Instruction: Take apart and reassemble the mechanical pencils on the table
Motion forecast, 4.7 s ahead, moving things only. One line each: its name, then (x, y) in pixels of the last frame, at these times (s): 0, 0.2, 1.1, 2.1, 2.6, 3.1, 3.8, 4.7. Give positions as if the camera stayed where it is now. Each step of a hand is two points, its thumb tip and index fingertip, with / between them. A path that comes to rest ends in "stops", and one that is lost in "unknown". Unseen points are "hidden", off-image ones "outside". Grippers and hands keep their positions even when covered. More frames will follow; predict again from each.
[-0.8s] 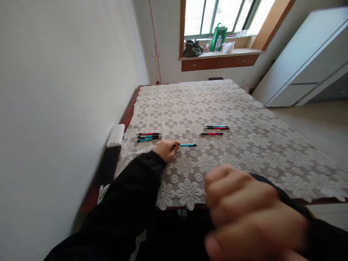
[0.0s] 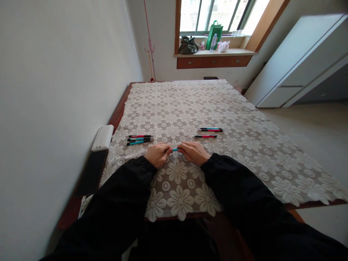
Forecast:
teal mechanical pencil barrel: (176, 150) (176, 149) (176, 150) (176, 151) (179, 149) (183, 146) (184, 154) (186, 153)
left hand: (172, 149)/(171, 154) (172, 148)/(171, 152) (173, 154)/(172, 151) (173, 153)/(173, 150) (171, 150)/(173, 150) (166, 148)/(170, 147) (168, 149)/(173, 147) (169, 152)/(169, 152)
right hand: (178, 150)/(178, 151) (178, 149)/(177, 149) (178, 152)/(180, 153) (178, 151)/(177, 151) (180, 150)/(178, 149) (185, 146)/(180, 146) stops

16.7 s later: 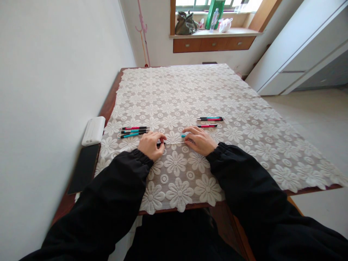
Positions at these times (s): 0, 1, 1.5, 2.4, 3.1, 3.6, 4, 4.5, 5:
black pencil grip section: (160, 144) (166, 145) (168, 144) (168, 145) (164, 141) (166, 141) (166, 143) stops
left hand: (163, 144)/(165, 140) (169, 147)/(170, 143) (170, 146)/(171, 144) (172, 147)/(172, 144) (167, 143)/(171, 141) (168, 143)/(171, 142) stops

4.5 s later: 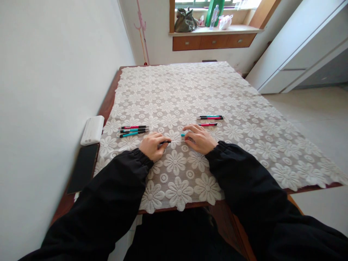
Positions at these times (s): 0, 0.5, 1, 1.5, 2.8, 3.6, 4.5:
teal mechanical pencil barrel: (184, 135) (183, 136) (182, 135) (183, 135) (187, 144) (182, 144) (177, 145)
left hand: (167, 144)/(171, 142) (168, 145)/(171, 143) (168, 145)/(171, 144) (167, 146)/(170, 143) (167, 146)/(171, 143) (171, 147)/(173, 145) (173, 148)/(174, 145)
right hand: (186, 140)/(184, 142) (183, 142)/(182, 143) (183, 142)/(182, 143) (183, 141)/(183, 141) (187, 144)/(185, 144) (182, 146)/(181, 145) (179, 146)/(177, 145)

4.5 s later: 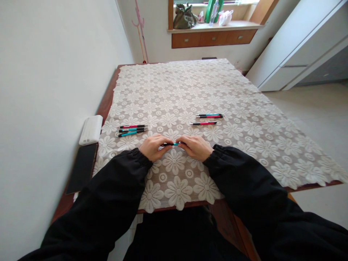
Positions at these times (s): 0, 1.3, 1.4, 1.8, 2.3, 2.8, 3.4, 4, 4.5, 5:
left hand: (172, 147)/(173, 144) (172, 145)/(172, 143) (172, 146)/(172, 144) (172, 146)/(172, 144) (172, 146)/(172, 143) (170, 142)/(169, 142) (169, 142)/(168, 142) (172, 144)/(169, 142) (167, 139)/(165, 145) (164, 136)/(162, 144)
right hand: (179, 145)/(176, 144) (178, 146)/(176, 141) (179, 145)/(177, 144) (179, 144)/(179, 145) (178, 146)/(180, 144) (179, 144)/(179, 142) (180, 142)/(179, 142) (180, 143)/(181, 145) (180, 141)/(181, 140) (183, 139)/(187, 143)

